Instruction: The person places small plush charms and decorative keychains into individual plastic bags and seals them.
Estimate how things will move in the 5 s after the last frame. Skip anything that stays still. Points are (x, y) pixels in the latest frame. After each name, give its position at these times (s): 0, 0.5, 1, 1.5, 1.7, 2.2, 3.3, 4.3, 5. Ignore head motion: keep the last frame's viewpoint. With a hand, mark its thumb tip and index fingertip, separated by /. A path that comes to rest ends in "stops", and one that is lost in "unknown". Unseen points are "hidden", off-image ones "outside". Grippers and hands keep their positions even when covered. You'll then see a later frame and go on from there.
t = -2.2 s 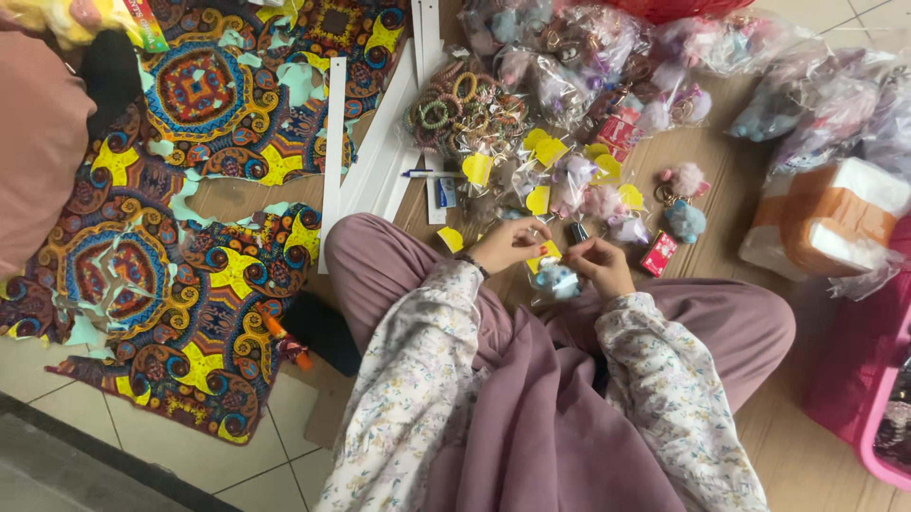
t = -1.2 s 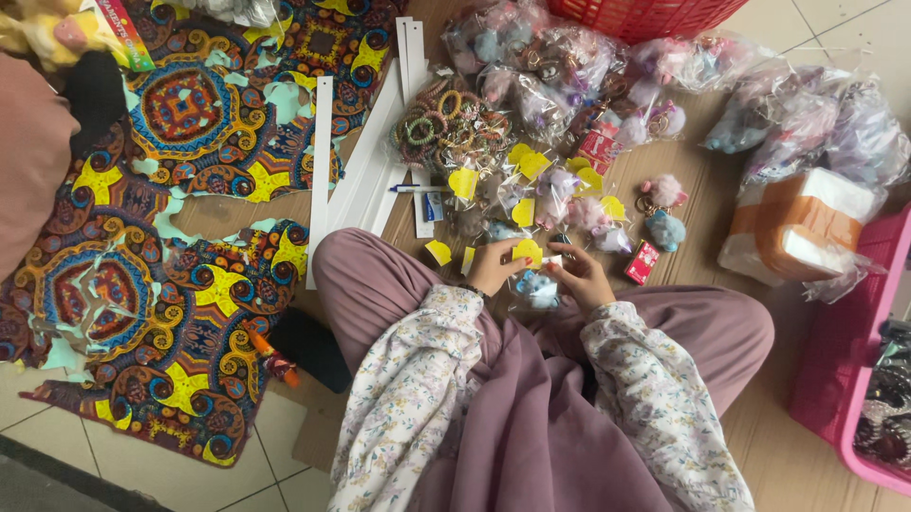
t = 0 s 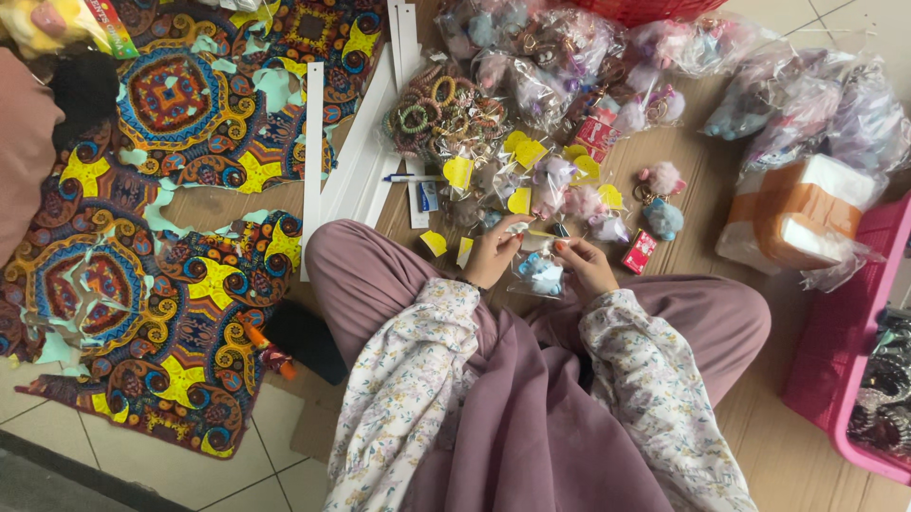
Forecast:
bagged blue plush charm with yellow tag: (538, 272) (537, 272) (538, 272) (536, 271) (532, 268) (533, 267) (514, 247) (514, 250) (516, 242)
small metal stapler: (561, 230) (561, 230) (561, 230) (561, 230) (561, 230) (561, 230) (572, 242) (607, 215) (568, 205)
left hand: (517, 240)/(532, 222) (529, 242)/(532, 224) (531, 248)/(528, 229) (529, 243)/(531, 229) (529, 243)/(528, 228) (527, 236)/(523, 226) (505, 237)/(503, 229) (509, 243)/(506, 232) (513, 243)/(513, 232)
right hand: (557, 244)/(558, 245) (554, 243)/(557, 245) (559, 244)/(560, 243) (557, 243)/(557, 239) (545, 246)/(549, 236) (548, 241)/(552, 237) (559, 238)/(572, 225) (586, 224)/(590, 216) (535, 202)/(558, 209)

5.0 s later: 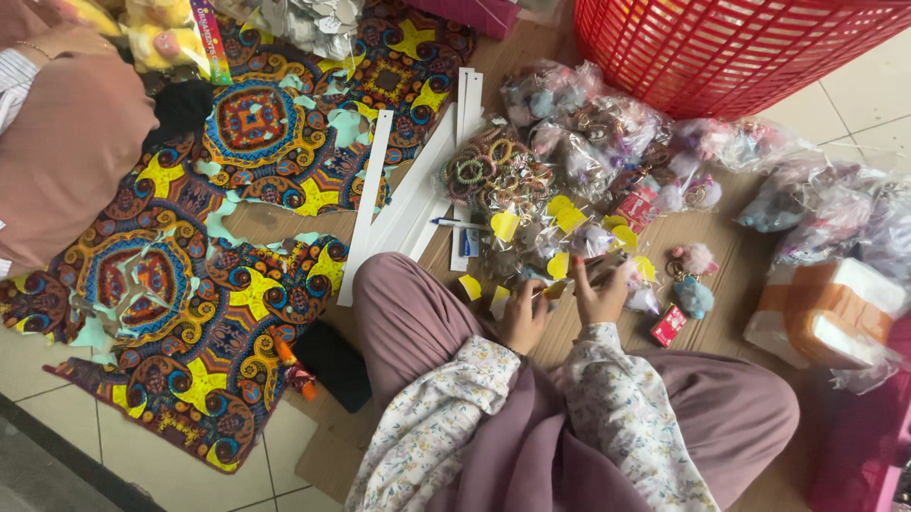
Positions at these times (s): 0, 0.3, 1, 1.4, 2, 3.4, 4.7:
bagged blue plush charm with yellow tag: (548, 296) (547, 296) (547, 311) (520, 290) (553, 280) (561, 214) (561, 214)
small metal stapler: (602, 269) (588, 274) (594, 280) (565, 309) (572, 335) stops
left hand: (545, 296)/(547, 286) (554, 299)/(549, 289) (559, 317)/(563, 307) (507, 276)/(502, 270) (494, 274)/(490, 261) (489, 266)/(494, 247) (551, 306)/(555, 304)
right hand: (571, 261)/(592, 271) (572, 254)/(571, 292) (583, 260)/(585, 275) (551, 308)/(573, 304) (574, 274)/(579, 272) (821, 322)/(826, 315) (568, 288)/(568, 266)

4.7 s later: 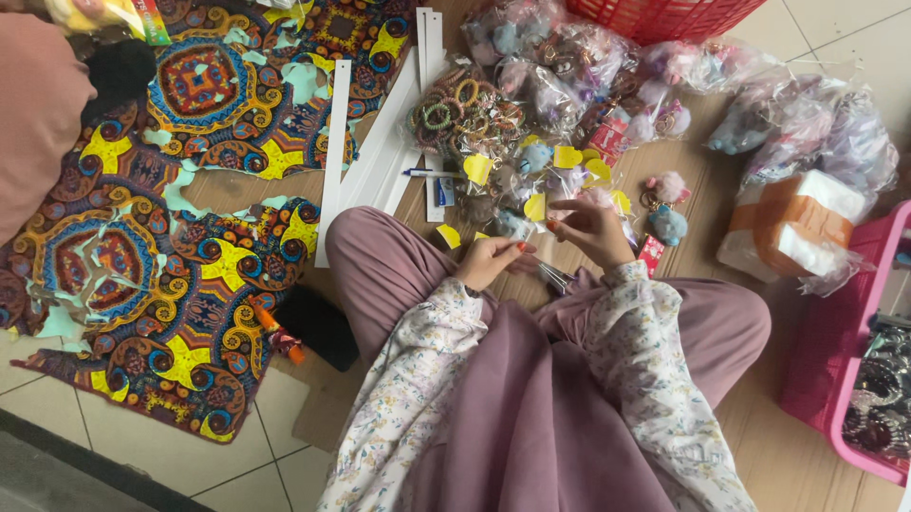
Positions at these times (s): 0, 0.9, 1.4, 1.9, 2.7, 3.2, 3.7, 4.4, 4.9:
blue pom-pom plush keychain: (668, 225) (668, 225) (668, 225) (671, 224) (642, 234) (576, 241) (555, 256) (546, 266) (546, 262)
small clear plastic bag: (535, 245) (478, 222) (483, 207) (534, 255) (540, 259) (550, 259) (549, 269) (543, 279) (542, 278)
left hand: (532, 249)/(536, 247) (459, 197)/(451, 186) (478, 207)/(476, 198) (537, 254)/(541, 245) (541, 261)/(540, 249) (545, 266)/(546, 253) (553, 266)/(554, 254) (550, 288)/(548, 272) (554, 286)/(548, 268)
right hand: (548, 229)/(546, 207) (509, 250)/(503, 240) (622, 222)/(627, 209) (655, 220)/(684, 218) (666, 229)/(648, 193) (569, 233)/(590, 237) (573, 250)/(568, 241) (566, 272)/(569, 268) (565, 261)/(562, 242)

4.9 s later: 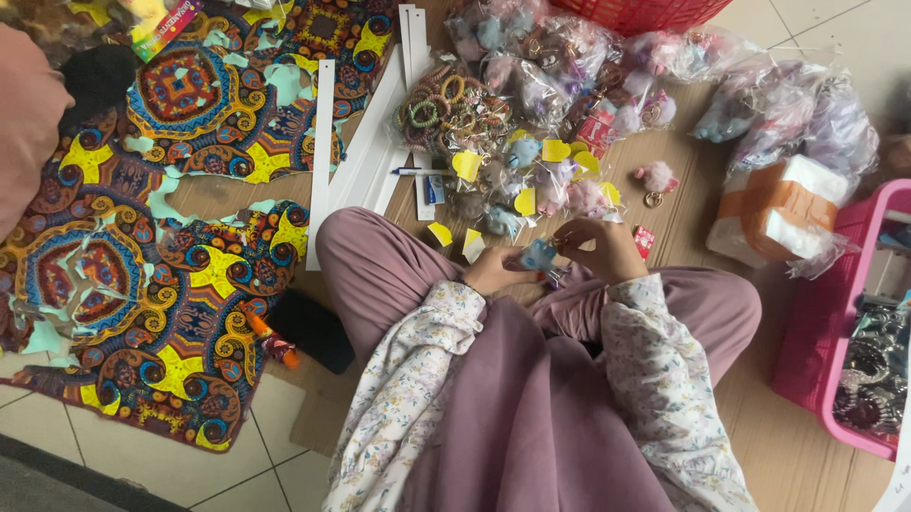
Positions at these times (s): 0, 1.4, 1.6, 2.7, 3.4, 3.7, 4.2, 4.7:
blue pom-pom plush keychain: (537, 256) (533, 268) (533, 267) (526, 278) (524, 286) (533, 295) (526, 236) (527, 243)
small clear plastic bag: (534, 272) (534, 281) (535, 280) (528, 291) (525, 298) (532, 306) (531, 243) (535, 246)
left hand: (546, 279)/(539, 262) (538, 290)/(545, 270) (538, 287)/(545, 264) (542, 295)/(547, 276) (541, 300)/(555, 260) (537, 309)/(552, 271) (522, 239)/(519, 222) (530, 252)/(527, 223)
right hand: (556, 254)/(552, 235) (552, 231)/(548, 255) (553, 238)/(548, 249) (530, 260)/(539, 285) (541, 278)/(533, 275) (549, 285)/(546, 287) (559, 236)/(542, 238) (551, 223)/(572, 259)

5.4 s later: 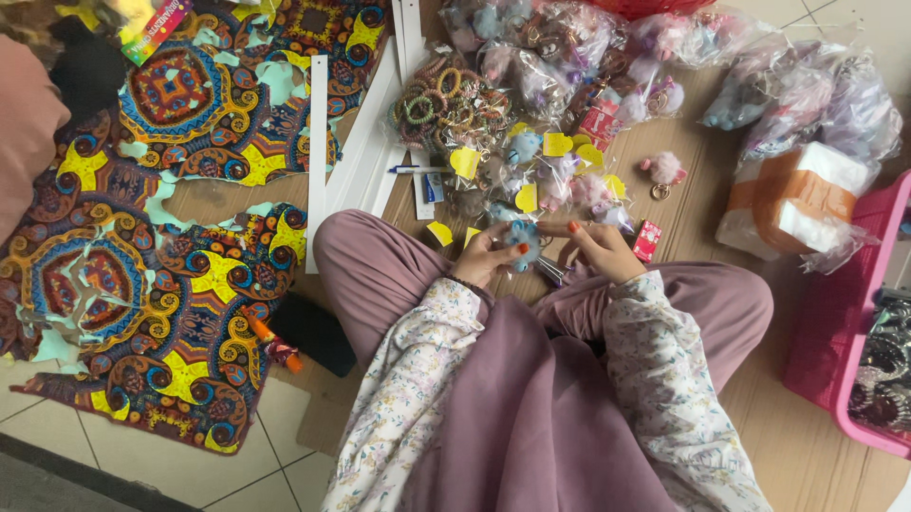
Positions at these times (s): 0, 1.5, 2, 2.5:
blue pom-pom plush keychain: (521, 245) (520, 232) (533, 255) (537, 261)
left hand: (526, 248)/(521, 225) (523, 237)/(517, 212) (489, 213)/(528, 212) (510, 228)/(518, 246)
right hand: (558, 228)/(557, 266) (558, 226)/(554, 208) (558, 229)/(551, 224) (559, 234)/(548, 234)

